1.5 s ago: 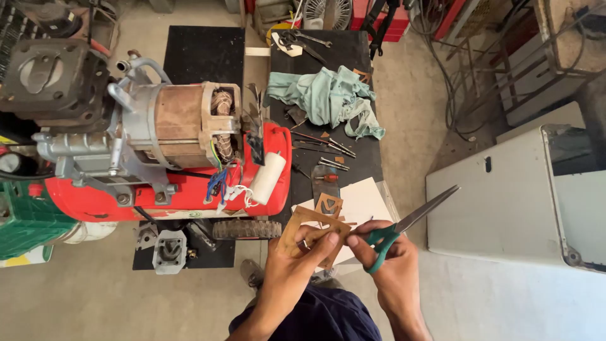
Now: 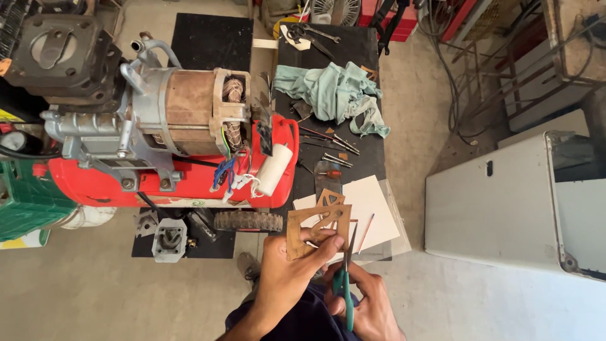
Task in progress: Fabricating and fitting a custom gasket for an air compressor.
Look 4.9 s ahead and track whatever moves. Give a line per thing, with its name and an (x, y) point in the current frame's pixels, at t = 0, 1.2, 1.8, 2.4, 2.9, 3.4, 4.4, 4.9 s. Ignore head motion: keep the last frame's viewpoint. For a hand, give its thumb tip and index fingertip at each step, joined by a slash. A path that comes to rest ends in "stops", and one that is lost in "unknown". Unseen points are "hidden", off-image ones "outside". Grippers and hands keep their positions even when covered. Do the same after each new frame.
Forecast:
brown cut-out paper gasket: (318, 232) (325, 239) (322, 240) (311, 222) (290, 254) (334, 265) (285, 249) (317, 232)
green-handled scissors: (347, 272) (350, 262) (350, 258) (365, 224) (356, 223) (323, 242) hidden hidden
left hand: (339, 240)/(338, 238) (349, 249)/(342, 260) (345, 251)/(345, 253) (318, 223)/(327, 235) (291, 254)/(302, 256) (328, 269)/(331, 254) (287, 248)/(291, 263) (319, 231)/(320, 231)
right hand: (337, 303)/(328, 288) (323, 288)/(329, 277) (334, 285)/(327, 284) (341, 232)/(360, 224) (343, 228)/(361, 224) (337, 265)/(330, 257) (282, 274)/(281, 273) (310, 244)/(321, 237)

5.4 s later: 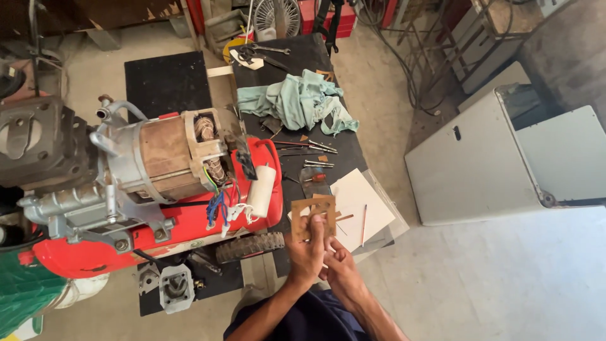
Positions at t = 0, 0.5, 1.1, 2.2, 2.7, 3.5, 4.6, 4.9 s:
brown cut-out paper gasket: (313, 218) (287, 243) (218, 300) (178, 284) (173, 285) stops
left hand: (316, 218)/(326, 222) (280, 244)/(298, 249) (212, 304)/(219, 313) (170, 289)/(170, 283) (164, 283)/(160, 279) (167, 283)/(165, 269) (161, 287)/(163, 282) (160, 290)/(160, 271)
right hand: (318, 252)/(329, 254) (335, 227)/(340, 222) (237, 290)/(240, 287) (190, 287)/(196, 281) (179, 286)/(192, 280) (179, 286)/(189, 280) (186, 285)/(191, 281) (178, 288)/(182, 272)

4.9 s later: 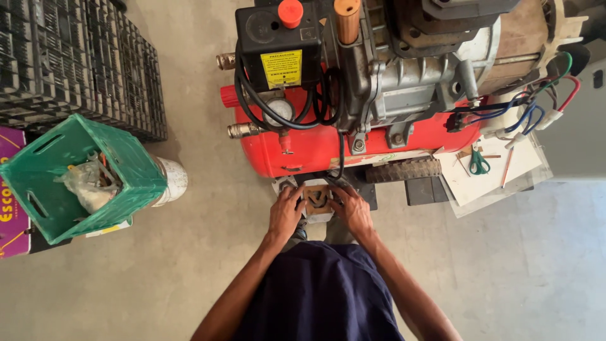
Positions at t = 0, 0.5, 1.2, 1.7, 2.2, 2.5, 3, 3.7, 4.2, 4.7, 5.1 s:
brown cut-out paper gasket: (317, 199) (316, 198) (317, 198) (315, 198) (315, 199) (316, 198) (317, 199) (316, 200) (316, 200) (337, 212) (565, 261)
left hand: (304, 202)/(304, 184) (309, 210)/(309, 192) (312, 211)/(307, 194) (311, 211)/(308, 194) (308, 210)/(306, 195) (310, 213)/(306, 195) (311, 214)/(296, 204) (309, 215)/(301, 205) (311, 218)/(306, 212) (329, 232)/(324, 228) (541, 291)/(523, 279)
right hand: (329, 202)/(330, 188) (327, 208)/(326, 193) (326, 211)/(327, 196) (325, 210)/(326, 195) (327, 210)/(326, 195) (326, 210)/(326, 195) (326, 212)/(326, 196) (324, 212)/(325, 195) (328, 209)/(330, 194) (352, 238)/(362, 223) (573, 305)/(533, 296)

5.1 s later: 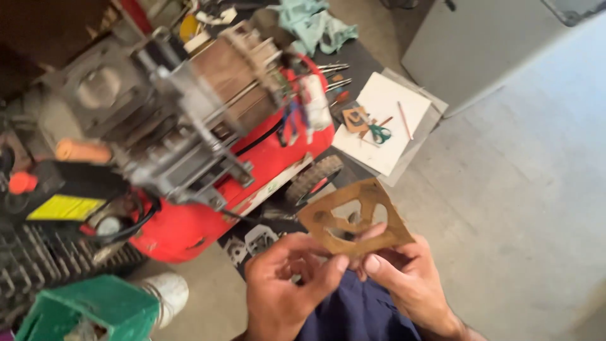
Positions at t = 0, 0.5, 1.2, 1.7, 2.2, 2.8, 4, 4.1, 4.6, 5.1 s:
brown cut-out paper gasket: (355, 221) (413, 195) (403, 193) (409, 195) (406, 194) (409, 198) (429, 204) (430, 205) (413, 202) (332, 216)
left hand: (344, 258)/(331, 254) (412, 249)/(398, 236) (401, 256)/(382, 242) (394, 257)/(376, 243) (389, 254)/(374, 240) (390, 257)/(375, 242) (383, 251)/(372, 240) (382, 251)/(373, 239) (365, 232)/(363, 221) (316, 245)/(316, 243)
right hand: (366, 257)/(353, 262) (433, 246)/(421, 242) (421, 248)/(418, 258) (418, 247)/(406, 260) (412, 246)/(403, 256) (418, 248)/(405, 259) (410, 252)/(415, 258) (410, 252)/(415, 258) (381, 232)/(380, 242) (321, 237)/(323, 249)

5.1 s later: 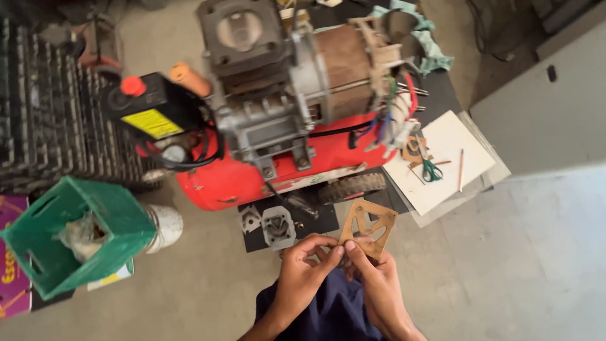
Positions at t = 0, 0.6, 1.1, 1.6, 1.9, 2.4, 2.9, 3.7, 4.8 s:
brown cut-out paper gasket: (368, 228) (285, 232) (266, 231) (311, 225) (324, 220) (308, 239) (282, 231) (272, 230) (276, 227)
left hand: (342, 249)/(342, 246) (278, 254)/(274, 255) (264, 257)/(264, 258) (283, 255)/(281, 258) (272, 255)/(275, 262) (276, 251)/(272, 238) (265, 259)/(265, 251) (269, 286)/(268, 283) (163, 217)/(171, 215)
right hand: (349, 243)/(346, 255) (283, 246)/(281, 257) (271, 246)/(276, 277) (307, 239)/(304, 244) (323, 234)/(324, 246) (315, 252)/(314, 252) (296, 252)/(302, 249) (293, 237)/(301, 244) (290, 242)/(301, 240)

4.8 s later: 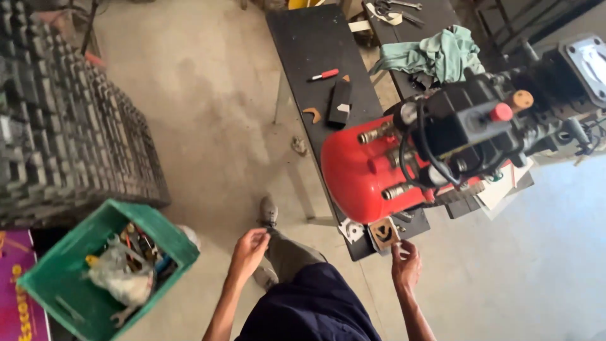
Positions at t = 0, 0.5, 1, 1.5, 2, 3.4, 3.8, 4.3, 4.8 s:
brown cut-out paper gasket: (383, 233) (347, 257) (311, 280) (274, 128) (313, 56) hidden (309, 56) stops
darker brown worn gasket: hidden (452, 34) (452, 34) (452, 34) (452, 34) outside (379, 7) (318, 45) (320, 36)
left hand: (268, 236)/(268, 232) (258, 153)/(259, 153) (241, 98)/(242, 100) (258, 52)/(258, 61) (309, 42)/(307, 46) outside (379, 9)/(379, 16) (308, 41)/(308, 46) (310, 44)/(311, 45)
right hand: (396, 246)/(400, 243) (398, 271)/(401, 263) (308, 276)/(307, 290) (272, 125)/(277, 137) (324, 67)/(329, 76) unknown

